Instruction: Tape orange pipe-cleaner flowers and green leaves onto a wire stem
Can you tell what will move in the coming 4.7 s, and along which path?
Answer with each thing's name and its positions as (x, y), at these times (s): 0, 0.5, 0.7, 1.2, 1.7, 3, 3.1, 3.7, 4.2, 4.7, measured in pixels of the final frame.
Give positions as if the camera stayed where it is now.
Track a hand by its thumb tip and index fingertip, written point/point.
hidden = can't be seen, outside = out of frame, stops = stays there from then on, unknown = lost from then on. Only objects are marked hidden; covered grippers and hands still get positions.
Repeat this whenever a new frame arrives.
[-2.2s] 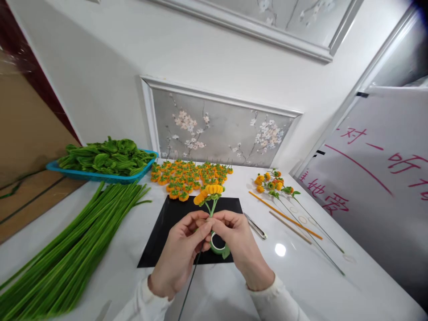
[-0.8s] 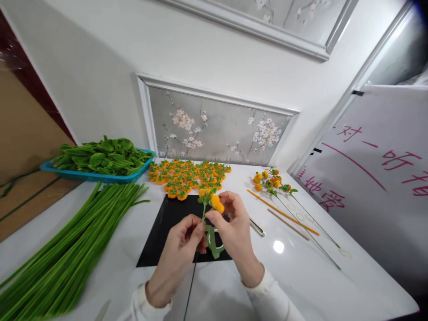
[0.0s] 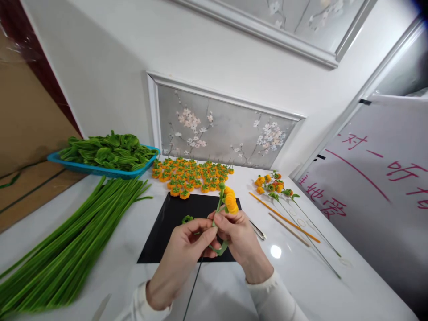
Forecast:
wire stem with orange flowers: (214, 223) (208, 221) (206, 219) (201, 221) (205, 219) (203, 219) (204, 220) (200, 219) (201, 219) (204, 221)
left hand: (220, 226)/(221, 234) (211, 222)/(209, 229) (208, 219)/(202, 217) (207, 210)/(209, 211) (208, 216)/(211, 221) (209, 216)/(209, 222) (211, 217)/(211, 227) (207, 220)/(204, 230) (207, 220)/(207, 231) (212, 222)/(209, 237)
right hand: (215, 215)/(211, 220) (210, 219)/(207, 222) (210, 217)/(208, 227) (205, 224)/(201, 231) (206, 229)/(203, 238) (223, 201)/(217, 191) (216, 197)/(208, 186) (217, 205)/(217, 201) (222, 204)/(224, 190) (218, 199)/(214, 191)

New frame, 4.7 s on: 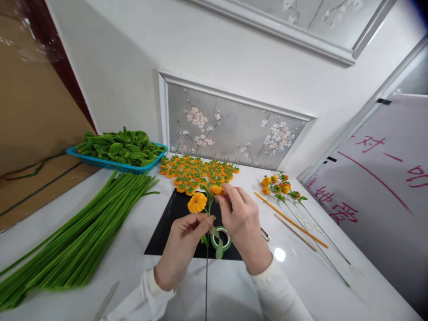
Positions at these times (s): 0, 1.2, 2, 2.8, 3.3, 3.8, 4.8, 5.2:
wire stem with orange flowers: (209, 217) (205, 215) (207, 218) (205, 217) (199, 214) (204, 214) (214, 201) (206, 204)
green floral tape roll: (221, 239) (221, 239) (221, 239) (221, 239) (221, 239) (224, 237) (259, 245) (257, 247)
left hand: (217, 217)/(213, 232) (212, 216)/(210, 228) (214, 218)/(213, 231) (212, 218)/(212, 229) (206, 213)/(207, 223) (211, 213)/(211, 217) (222, 202)/(219, 204) (213, 204)/(211, 206)
right hand: (224, 195)/(220, 187) (219, 202)/(217, 189) (222, 208)/(217, 191) (217, 203)/(209, 194) (233, 213)/(229, 201) (223, 234)/(221, 238) (253, 249)/(257, 249) (246, 252)/(259, 248)

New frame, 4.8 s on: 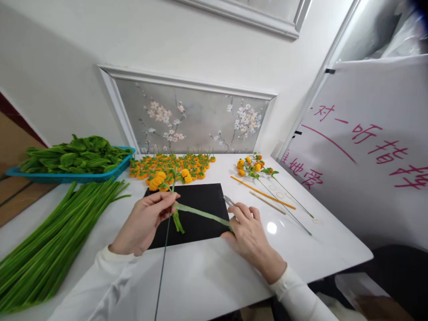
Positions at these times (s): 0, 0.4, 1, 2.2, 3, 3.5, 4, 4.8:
wire stem with orange flowers: (172, 196) (170, 201) (165, 209) (184, 215) hidden hidden (178, 201) (180, 197)
green floral tape roll: (233, 226) (233, 228) (199, 223) (232, 230) stops
blue basket of green leaves: (74, 160) (74, 160) (74, 160) (74, 160) (67, 177) (52, 169) (64, 101) (277, 173)
left hand: (179, 195)/(179, 197) (176, 199)/(177, 201) (170, 209)/(173, 214) (187, 213)/(187, 209) unknown
right hand: (225, 230)/(228, 230) (219, 235)/(231, 229) (180, 212)/(182, 210) (186, 217)/(188, 216) (104, 178)/(110, 178) (77, 160)/(83, 160) (144, 130)/(142, 127) (310, 196)/(317, 199)

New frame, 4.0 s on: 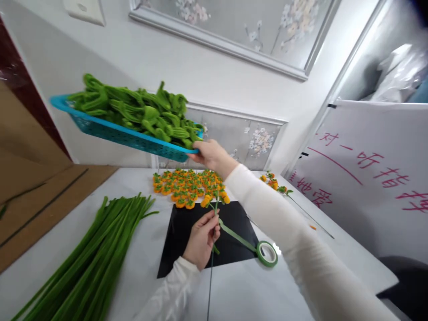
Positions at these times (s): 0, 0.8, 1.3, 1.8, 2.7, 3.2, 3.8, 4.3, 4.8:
wire stem with orange flowers: (216, 214) (219, 210) (218, 211) (219, 211) (218, 206) (217, 205) (220, 206) stops
blue basket of green leaves: (132, 120) (308, 190) (324, 244) (312, 236) (294, 224) (294, 224) (293, 220) (292, 218) (298, 222)
small green pipe-cleaner leaf: hidden hidden hidden hidden (368, 275) (368, 274) (330, 230) hidden hidden
right hand: (191, 146)/(192, 144) (345, 213)/(353, 215) (383, 292)/(382, 297) unknown

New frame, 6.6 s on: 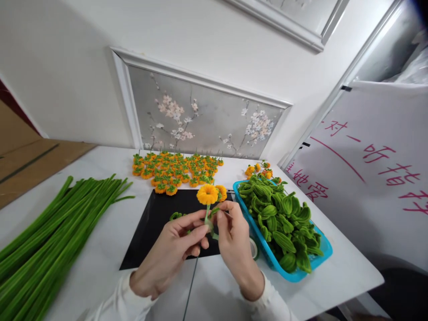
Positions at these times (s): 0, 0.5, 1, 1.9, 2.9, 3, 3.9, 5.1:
small green pipe-cleaner leaf: (214, 211) (213, 214) (212, 217) (209, 217) (211, 219) (212, 216) (201, 213) (201, 214)
left hand: (212, 228)/(211, 214) (213, 226)/(214, 226) (212, 224)/(216, 230) (210, 225)/(207, 236) (210, 228)/(211, 239) (213, 229)/(214, 232) (213, 228)/(212, 243) (205, 224)/(203, 239)
right hand: (221, 212)/(217, 212) (220, 216)/(217, 214) (218, 219)/(215, 220) (207, 228)/(210, 225) (207, 226)/(207, 232) (208, 223)/(208, 229) (207, 220)/(207, 230) (205, 217)/(202, 222)

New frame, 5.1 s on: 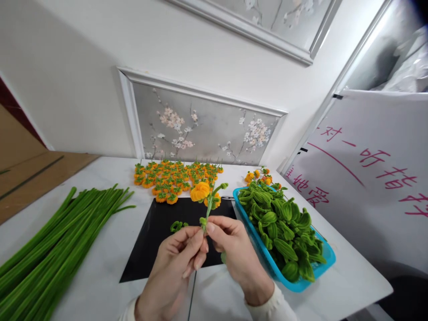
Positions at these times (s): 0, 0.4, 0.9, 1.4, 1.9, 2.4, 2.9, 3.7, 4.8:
wire stem with orange flowers: (206, 223) (210, 222) (208, 228) (211, 222) (203, 224) (210, 224) (210, 220) (207, 218) (199, 219)
small green pipe-cleaner leaf: (203, 222) (202, 220) (213, 220) (219, 220) (202, 211) (218, 215) (206, 205) (203, 211) (195, 214)
left hand: (206, 231)/(205, 248) (217, 237)/(217, 248) (211, 238)/(210, 262) (216, 240)/(216, 258) (209, 229)/(208, 248) (213, 233)/(212, 254) (214, 234)/(213, 246) (216, 231)/(215, 234) (203, 225)/(206, 226)
right hand: (207, 225)/(204, 230) (209, 224)/(209, 232) (209, 231)/(209, 244) (210, 229)/(211, 237) (207, 223)/(205, 231) (210, 228)/(207, 233) (213, 220)/(202, 220) (207, 224)/(206, 236) (203, 229)/(205, 234)

